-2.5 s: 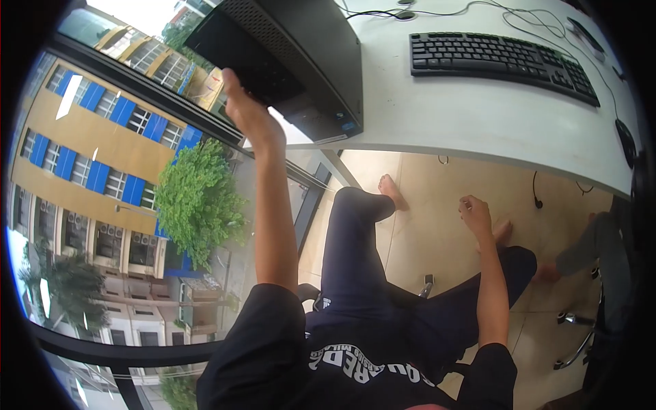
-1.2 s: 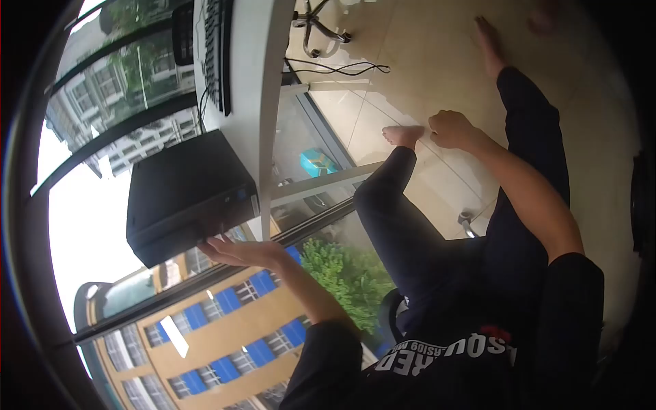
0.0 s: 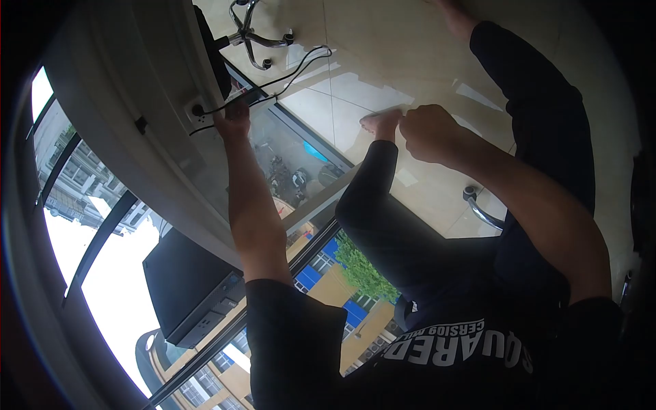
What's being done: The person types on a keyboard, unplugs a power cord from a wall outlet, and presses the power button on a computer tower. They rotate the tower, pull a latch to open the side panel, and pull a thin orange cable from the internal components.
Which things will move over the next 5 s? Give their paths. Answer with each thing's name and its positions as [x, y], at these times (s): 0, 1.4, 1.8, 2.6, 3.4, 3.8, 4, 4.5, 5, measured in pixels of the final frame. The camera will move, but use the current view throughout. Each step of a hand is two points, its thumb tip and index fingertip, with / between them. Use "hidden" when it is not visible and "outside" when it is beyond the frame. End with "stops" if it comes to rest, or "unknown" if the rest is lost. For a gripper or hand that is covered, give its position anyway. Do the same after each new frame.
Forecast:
thick black power cord: [292, 74] [295, 116] [301, 124] [334, 57] [356, 86] [384, 82] stops
left hand: [211, 107]/[227, 102] [210, 120]/[217, 127] [212, 122]/[221, 126] [300, 105]/[300, 107] [372, 88]/[369, 85] [317, 63]/[323, 62] [276, 109]/[280, 91] [315, 286]/[316, 276] [262, 289]/[273, 254]
right hand: [417, 143]/[399, 133] [385, 157]/[376, 147] [357, 161]/[358, 154] [355, 147]/[343, 134] [371, 143]/[369, 131] [364, 144]/[363, 137] [355, 126]/[357, 119] [26, 140]/[74, 97] [102, 74]/[122, 49]

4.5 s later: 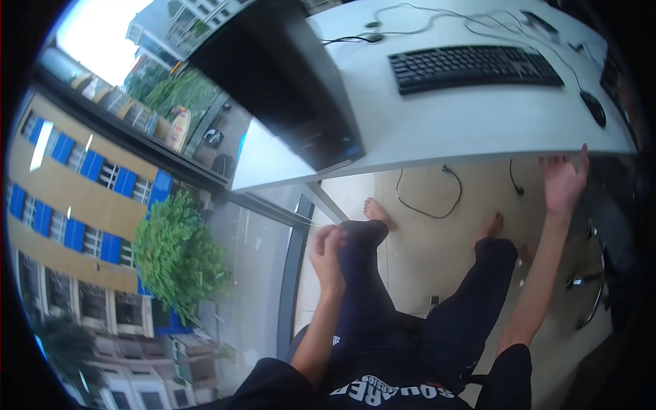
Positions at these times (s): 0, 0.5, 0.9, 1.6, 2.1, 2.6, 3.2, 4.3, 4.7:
black computer tower: [282, 82] [282, 82] [282, 82] [282, 82] [282, 82] [282, 82] [272, 61] [315, 27] [310, 36]
black keyboard: [474, 68] [474, 68] [474, 68] [474, 68] [468, 66] [483, 45] stops
left hand: [335, 231]/[334, 225] [371, 183]/[392, 183] [390, 158]/[406, 160] [396, 164]/[415, 182] [330, 145]/[268, 143] [345, 110]/[242, 122] [342, 108]/[236, 134] [241, 72]/[256, 55] [239, 78]/[253, 66]
right hand: [584, 148]/[563, 134] [552, 129]/[545, 124] [550, 134]/[544, 129] [540, 168]/[525, 170] [452, 85]/[434, 35] [376, 6]/outside outside/[242, 13] outside outside

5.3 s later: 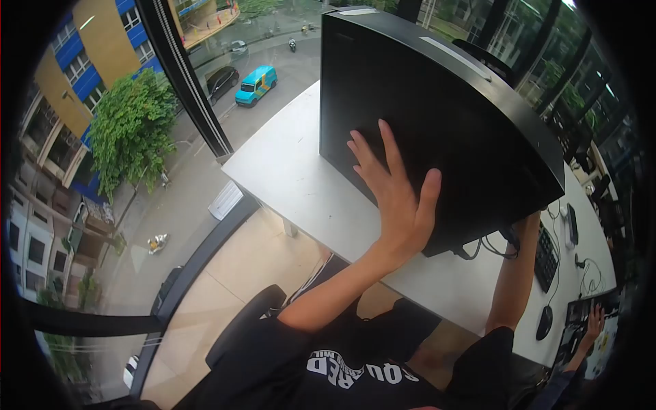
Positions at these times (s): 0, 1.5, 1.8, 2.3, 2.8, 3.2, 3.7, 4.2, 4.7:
black computer tower: [430, 133] [418, 144] stops
thin black USB cable: hidden [447, 214] [449, 220] [455, 236] [445, 259] [451, 238] [453, 229] [461, 212] [465, 208]
left hand: [437, 173]/[376, 127] [344, 155]/[361, 158] [395, 155]/[415, 181] [408, 167]/[392, 192] [459, 246]/[444, 269] [450, 257]/[438, 260] [450, 262]/[443, 256] [410, 216]/[413, 220] [415, 171]/[413, 194]
right hand: [541, 183]/[514, 136] [460, 174]/[477, 140] [467, 232]/[479, 208] [474, 226]/[483, 207] [470, 227]/[477, 207] [440, 261]/[447, 244] [439, 273]/[444, 250] [471, 228]/[467, 221] [474, 218]/[467, 218]

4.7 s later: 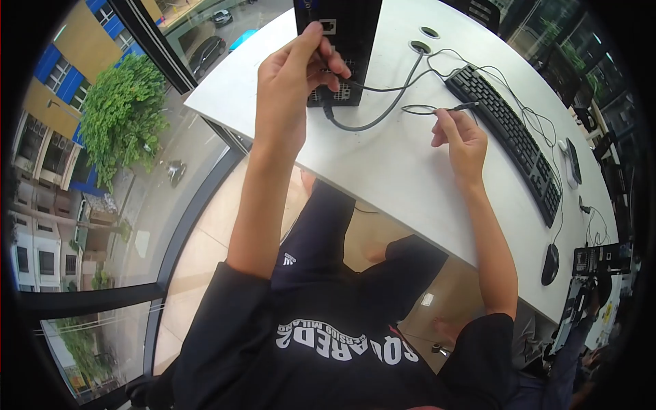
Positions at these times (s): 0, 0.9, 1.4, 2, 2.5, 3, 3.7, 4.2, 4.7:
black computer tower: [343, 41] [343, 41] [343, 41] [343, 41] [343, 41] [343, 41] [343, 29] [344, 25] [343, 23]
thick black power cord: [381, 118] [381, 118] [381, 118] [385, 115] [382, 117] [353, 119] [389, 111] [385, 120] [386, 123]
thin black USB cable: [436, 110] [457, 104] [477, 143] [464, 138] [458, 119] [464, 140] stops
thin black USB cable: [379, 89] [422, 95] [421, 131] [429, 120] [426, 117] [431, 120] stops
left hand: [319, 27]/[330, 56] [437, 136]/[425, 133] [369, 114]/[362, 116] [329, 96]/[338, 128] [328, 99]/[337, 131] [306, 77]/[302, 83] outside outside outside
right hand: [442, 112]/[436, 115] [455, 115]/[445, 113] [506, 103]/[499, 103] [486, 115]/[512, 104] [469, 117]/[478, 96] [352, 139]/[359, 123] [315, 96]/[338, 107] [321, 101]/[336, 115] [319, 101]/[335, 117]

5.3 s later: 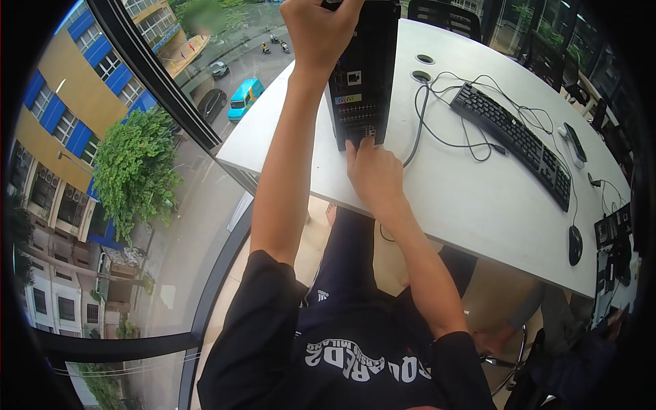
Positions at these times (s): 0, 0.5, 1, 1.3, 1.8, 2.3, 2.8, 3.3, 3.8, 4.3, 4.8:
black computer tower: [364, 72] [366, 76] [364, 76] [364, 77] [366, 74] [363, 72] [360, 72] [363, 68] [372, 64] [354, 51] [351, 49]
thick black power cord: [412, 154] [414, 154] [417, 154] [416, 156] [504, 164] [496, 140] stops
left hand: outside outside outside outside/[352, 0] outside outside outside outside outside [399, 72]/[292, 39] [386, 71]/[312, 33]
right hand: [350, 145]/[365, 157] [350, 145]/[366, 157] [351, 145]/[366, 156] [350, 149]/[365, 160] [513, 187]/[519, 184] [512, 190]/[518, 176] [493, 165]/[492, 159] [429, 145]/[437, 125] [492, 148]/[494, 131] [431, 116]/[434, 94] [425, 133]/[429, 112]

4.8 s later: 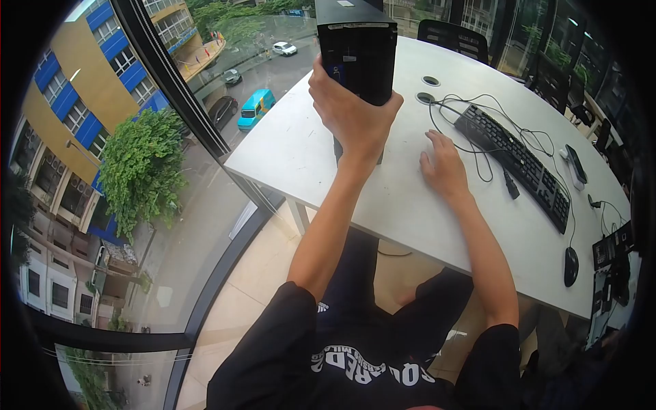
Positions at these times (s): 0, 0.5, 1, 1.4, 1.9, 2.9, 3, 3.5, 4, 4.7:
black computer tower: [357, 72] [308, 83] [294, 78] [305, 77] [351, 57] [324, 59] [327, 58] [330, 67] [332, 70] [341, 29]
black computer side panel: hidden [349, 82] [339, 75] [349, 80] [353, 64] [326, 67] [324, 68] [324, 68] [329, 70] [335, 77]
left hand: [389, 93]/[320, 55] [340, 116]/[266, 76] [324, 122]/[237, 95] [324, 110]/[238, 88] [300, 55]/[281, 34] [274, 74]/[262, 47] [262, 66]/[257, 48] [309, 3]/[292, 15] [311, 1]/[294, 17] [308, 4]/[310, 10]
right hand: [426, 154]/[430, 134] [425, 153]/[431, 131] [394, 29]/[387, 36] [379, 15]/[368, 37] [437, 8]/[446, 47] [408, 9]/[428, 24] outside/[414, 5] [302, 39]/[325, 37] [302, 44]/[325, 49] [312, 62]/[336, 67]

